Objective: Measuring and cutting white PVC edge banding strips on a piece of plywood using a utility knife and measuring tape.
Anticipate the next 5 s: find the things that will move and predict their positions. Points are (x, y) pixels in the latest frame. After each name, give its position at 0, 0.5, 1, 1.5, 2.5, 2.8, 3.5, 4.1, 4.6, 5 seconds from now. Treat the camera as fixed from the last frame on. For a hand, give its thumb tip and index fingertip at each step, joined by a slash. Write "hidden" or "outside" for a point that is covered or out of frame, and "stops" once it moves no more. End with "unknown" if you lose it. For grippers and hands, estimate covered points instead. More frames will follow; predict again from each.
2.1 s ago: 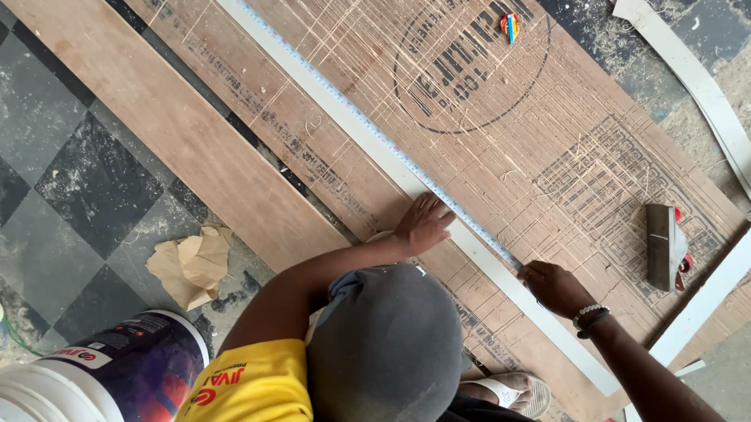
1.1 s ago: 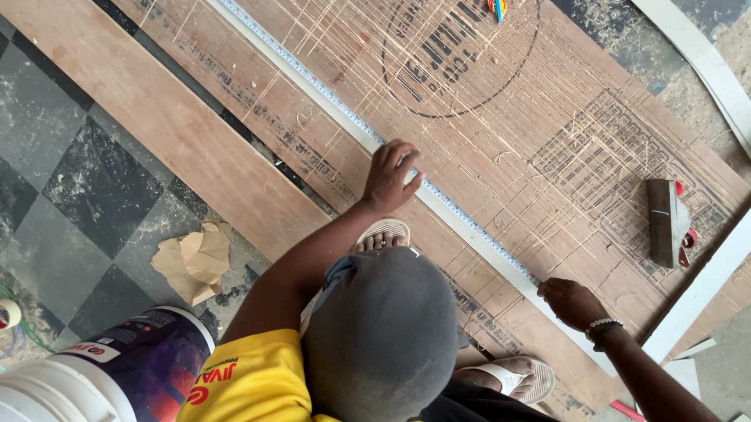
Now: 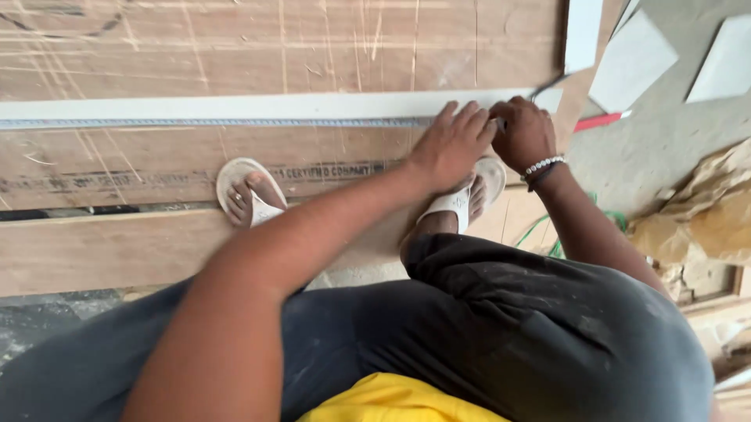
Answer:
blue and white tape measure: (505, 123) (503, 125) (483, 131) (507, 135) (507, 135) (507, 135) (507, 135) hidden hidden hidden
light blue pen: hidden hidden hidden hidden (530, 107) (519, 100) (503, 108) (494, 107) (489, 106) (488, 106)
left hand: (474, 170)/(486, 134) (456, 172)/(470, 137) (471, 190)/(481, 140) (476, 170)/(483, 140) (476, 177)/(493, 143) (466, 176)/(481, 142) (460, 178)/(469, 138) (460, 167)/(477, 131) (455, 170)/(476, 130) (454, 168)/(473, 130)
right hand: (490, 127)/(491, 120) (492, 116)/(498, 116) (479, 114)/(485, 116) (556, 127)/(568, 111) (508, 104)/(521, 106) (498, 97)/(494, 93) (492, 99)/(485, 92) (484, 110)/(478, 101) stops

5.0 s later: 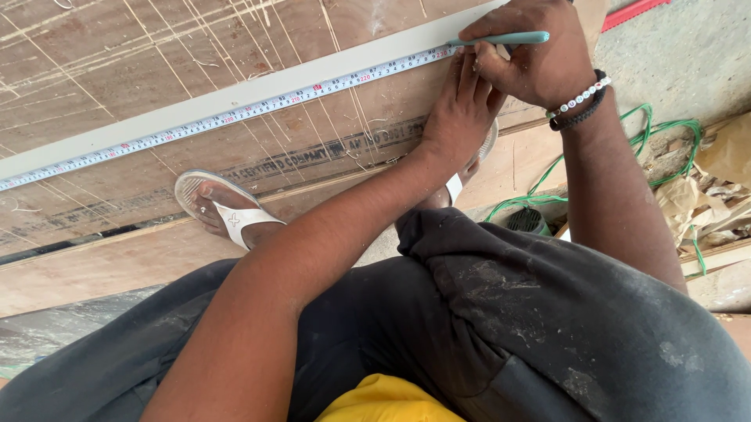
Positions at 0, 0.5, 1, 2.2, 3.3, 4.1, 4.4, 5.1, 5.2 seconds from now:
blue and white tape measure: hidden hidden hidden hidden hidden hidden hidden (455, 118) (414, 138)
light blue pen: (499, 39) (506, 38) (502, 39) (498, 26) (497, 30) (499, 29) (500, 28) (479, 127) (437, 137)
left hand: (482, 119)/(499, 64) (482, 117)/(500, 64) (484, 114)/(501, 63) (485, 113)/(493, 59) (484, 103)/(492, 57) (487, 110)/(496, 56) (486, 113)/(496, 58) (414, 121)/(399, 74) (381, 143)/(365, 128)
right hand: (489, 50)/(478, 38) (493, 51)/(480, 40) (484, 52)/(481, 40) (478, 34)/(474, 26) (472, 40)/(471, 35) (480, 40)/(473, 33) (477, 38)/(477, 32) (438, 141)/(456, 116) (398, 160)/(412, 128)

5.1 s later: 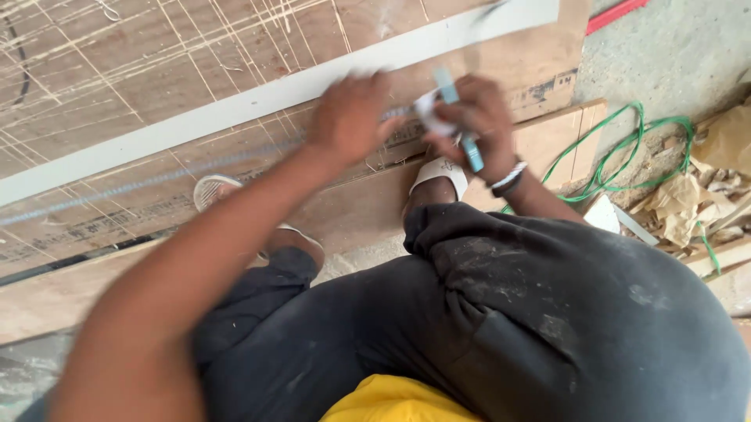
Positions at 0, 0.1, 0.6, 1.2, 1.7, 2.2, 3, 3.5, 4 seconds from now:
blue and white tape measure: (437, 114) (401, 134) (356, 163) (375, 155) (382, 152) (348, 82) outside stops
light blue pen: (459, 120) (422, 131) (382, 145) (394, 125) (402, 123) (409, 73) hidden hidden hidden
long white PVC edge banding strip: (279, 95) (279, 95) (279, 95) (279, 95) (279, 95) (279, 95) (279, 95) (163, 96) (98, 123)
left hand: (401, 123)/(384, 83) (372, 145)/(357, 134) (343, 168)/(341, 174) (358, 156)/(354, 170) (364, 159)/(360, 173) (374, 110)/(368, 75) (352, 88)/(345, 33) (341, 100)/(336, 63) (309, 84)/(299, 43)
right hand: (423, 136)/(437, 111) (389, 155)/(399, 125) (349, 164)/(355, 144) (364, 148)/(371, 131) (371, 144)/(376, 130) (384, 74)/(377, 47) outside outside unknown

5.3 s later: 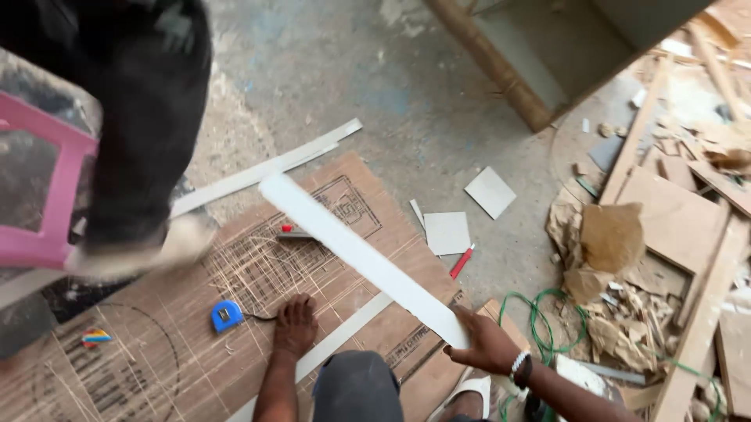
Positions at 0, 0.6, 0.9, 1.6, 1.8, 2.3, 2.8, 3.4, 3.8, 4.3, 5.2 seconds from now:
wide white straightedge board: (364, 260) (348, 277) (359, 297) (370, 325) stops
left hand: (315, 317)/(312, 298) (325, 327)/(318, 276) (346, 327)/(335, 284) (361, 346)/(340, 296) (382, 329)/(344, 293) (382, 321)/(350, 282) stops
right hand: (448, 348)/(454, 303) (400, 358)/(413, 324) (424, 376)/(429, 342) (444, 397)/(448, 361) (443, 392)/(449, 360) stops

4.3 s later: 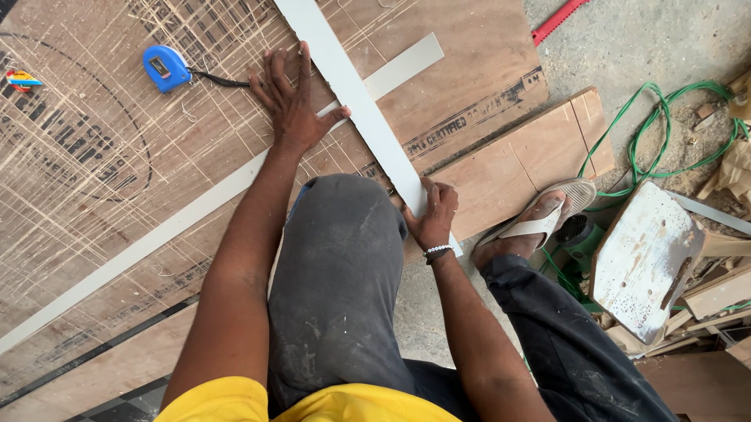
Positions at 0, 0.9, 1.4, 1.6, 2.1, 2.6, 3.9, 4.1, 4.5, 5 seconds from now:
red utility knife: (559, 19) (559, 19) (559, 19) (559, 19) (559, 19) (559, 19) (573, 3) outside (393, 96) (373, 100)
left hand: (355, 116)/(301, 48) (355, 116)/(300, 48) (354, 114)/(301, 48) (354, 114)/(301, 48) (353, 114)/(302, 48) (352, 113)/(303, 47) (311, 47)/(306, 52) (310, 50)/(306, 56) stops
right hand: (407, 207)/(423, 178) (407, 207)/(424, 179) (406, 208)/(424, 179) (405, 208)/(423, 179) (407, 208)/(423, 178) (388, 139)/(402, 133) outside/(582, 18) (574, 6)/(589, 14) (400, 104)/(398, 95) (381, 117)/(387, 109)

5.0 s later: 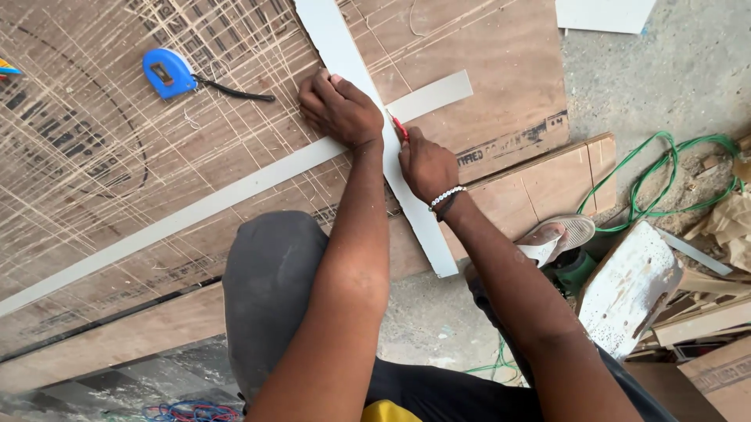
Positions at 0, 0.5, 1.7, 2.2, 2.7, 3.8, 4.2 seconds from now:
red utility knife: (399, 128) (397, 121) (391, 114) (396, 148) (389, 128) stops
right hand: (405, 145)/(411, 137) (405, 153)/(412, 139) (401, 140)/(408, 129) (405, 167)/(413, 161) (402, 143)/(408, 137) stops

